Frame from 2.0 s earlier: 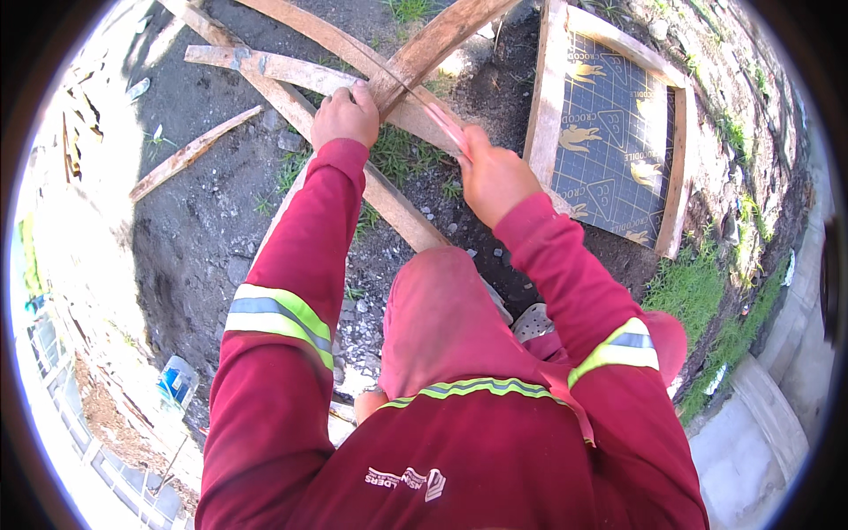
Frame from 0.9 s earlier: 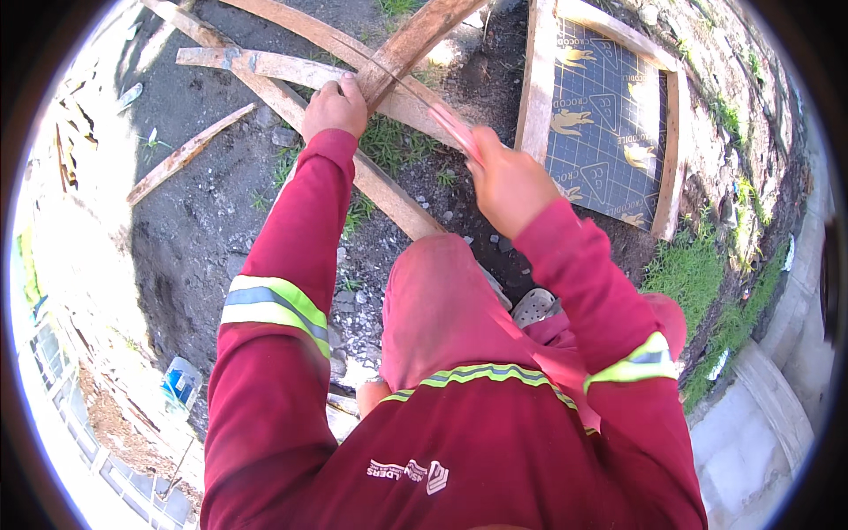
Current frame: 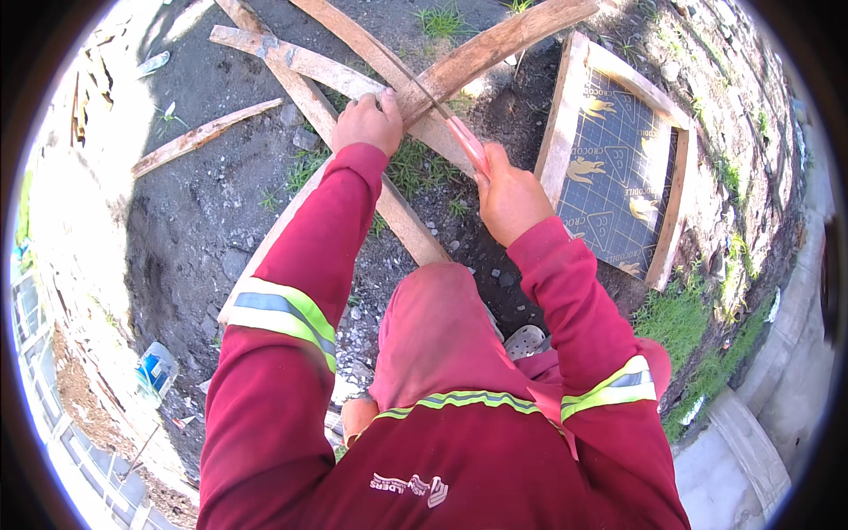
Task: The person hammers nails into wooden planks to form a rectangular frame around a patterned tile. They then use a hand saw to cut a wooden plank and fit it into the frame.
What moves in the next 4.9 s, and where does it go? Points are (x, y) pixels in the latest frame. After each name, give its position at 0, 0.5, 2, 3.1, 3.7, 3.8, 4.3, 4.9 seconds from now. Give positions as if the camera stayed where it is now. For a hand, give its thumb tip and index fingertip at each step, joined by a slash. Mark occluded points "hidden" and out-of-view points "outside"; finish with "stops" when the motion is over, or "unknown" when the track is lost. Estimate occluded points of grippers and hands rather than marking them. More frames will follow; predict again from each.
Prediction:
hand saw with orange-red handle: (440, 110) (445, 118) (455, 128) (490, 176) (520, 225) (492, 188) (498, 180) (437, 107)
right hand: (490, 189)/(502, 177) (495, 193)/(504, 179) (499, 209)/(509, 192) (531, 258)/(541, 228) (550, 290)/(561, 269) (528, 248)/(537, 230) (529, 243)/(538, 218) (489, 185)/(496, 173)

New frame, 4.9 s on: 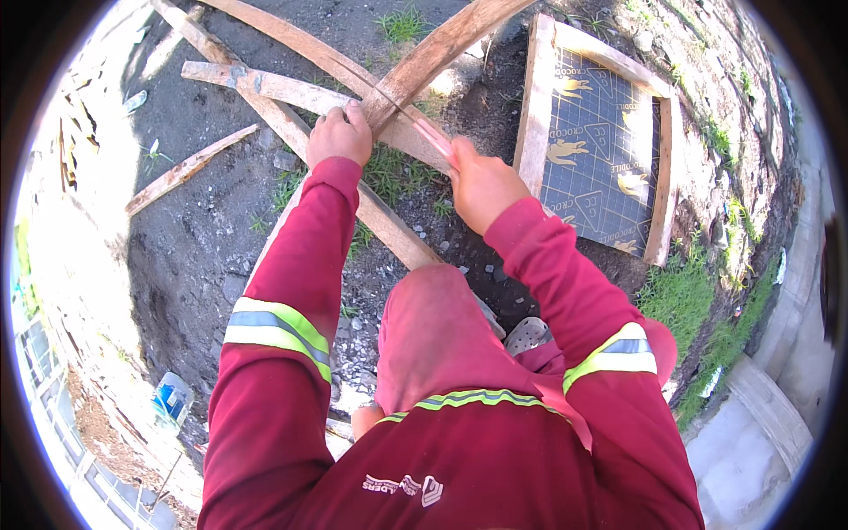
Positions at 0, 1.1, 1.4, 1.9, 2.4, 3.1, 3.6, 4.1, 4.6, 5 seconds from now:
hand saw with orange-red handle: (401, 113) (414, 123) (439, 141) (436, 141) (433, 138) (446, 155) (453, 163) (430, 138) (411, 121) (492, 209)
left hand: (352, 103)/(342, 117) (351, 102)/(341, 117) (352, 104)/(342, 120) (353, 103)/(344, 119) (352, 104)/(343, 120) (352, 102)/(343, 119) (353, 103)/(342, 119) (350, 103)/(341, 118) (348, 105)/(337, 118) (396, 77)/(359, 53)
right hand: (464, 183)/(471, 169) (472, 195)/(478, 176) (485, 198)/(491, 183) (486, 200)/(493, 180) (481, 197)/(489, 179) (500, 225)/(509, 208) (512, 239)/(522, 219) (483, 205)/(491, 189) (461, 177)/(470, 166) (547, 290)/(558, 272)

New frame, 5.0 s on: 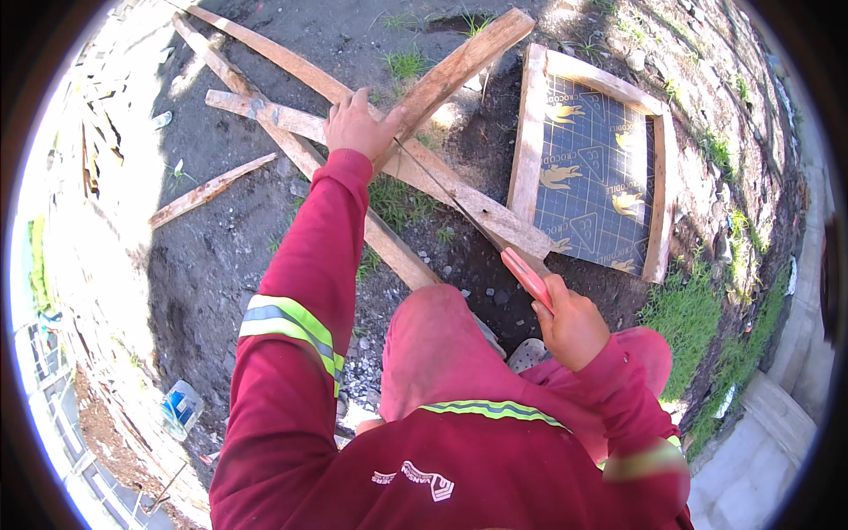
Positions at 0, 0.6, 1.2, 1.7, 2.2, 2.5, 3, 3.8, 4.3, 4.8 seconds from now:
hand saw with orange-red handle: (484, 232) (471, 209) (500, 191) (661, 303) (647, 362) (680, 356) stops
short sawn wooden plank: (458, 68) (475, 76) (500, 66) (496, 27) (574, 170) (600, 208) (614, 228) (579, 240) stops
pale wooden plank with grey stain: (395, 160) (395, 160) (395, 160) (395, 160) (395, 160) (395, 160) (380, 162) (353, 61) stops
left hand: (399, 112)/(366, 90) (441, 107)/(419, 96) (474, 86)/(446, 74) (497, 60)/(501, 62) (575, 252)/(583, 222) (600, 295)/(608, 277) (473, 222)/(491, 193) (509, 234)/(524, 191) (505, 241)/(513, 212) (509, 235)/(519, 206)
right hand: (538, 308)/(549, 290) (496, 258)/(507, 244) (526, 246)/(531, 226) (668, 378)/(678, 356) (608, 374)/(628, 370) (610, 285)/(634, 243) (629, 259)/(639, 233) (599, 262)/(595, 232) (593, 260)/(587, 233) (591, 260)/(588, 231)

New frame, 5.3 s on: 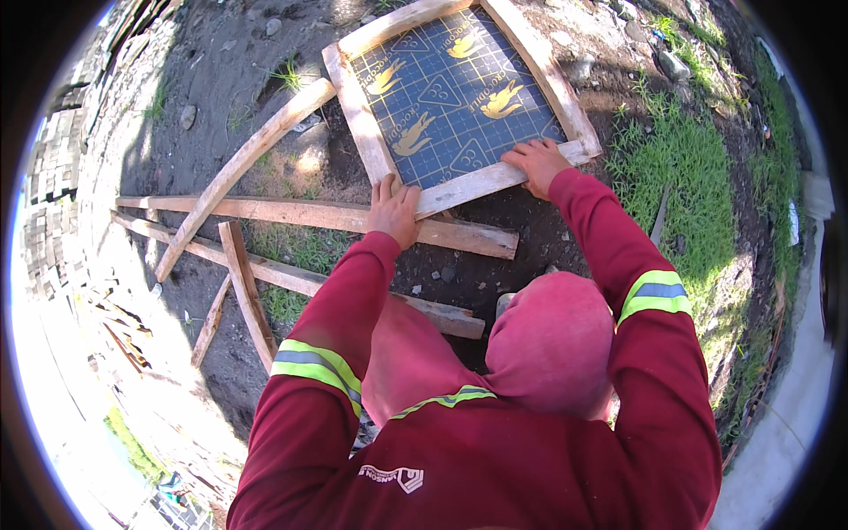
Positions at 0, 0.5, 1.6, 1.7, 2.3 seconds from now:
short sawn wooden plank: (484, 182) (499, 177) (499, 14) (505, 19) (446, 152)
wooden frame with patterned panel: (450, 98) (451, 99) (486, 100) (486, 110) (440, 205)
left hand: (418, 221)/(415, 188) (403, 204)/(375, 202) (387, 91)/(338, 8) (381, 77)/outside (330, 198)/(320, 98)
right hand: (527, 183)/(502, 158) (574, 124)/(591, 121) (675, 190)/(702, 114) (675, 192)/(703, 116) (624, 207)/(622, 130)

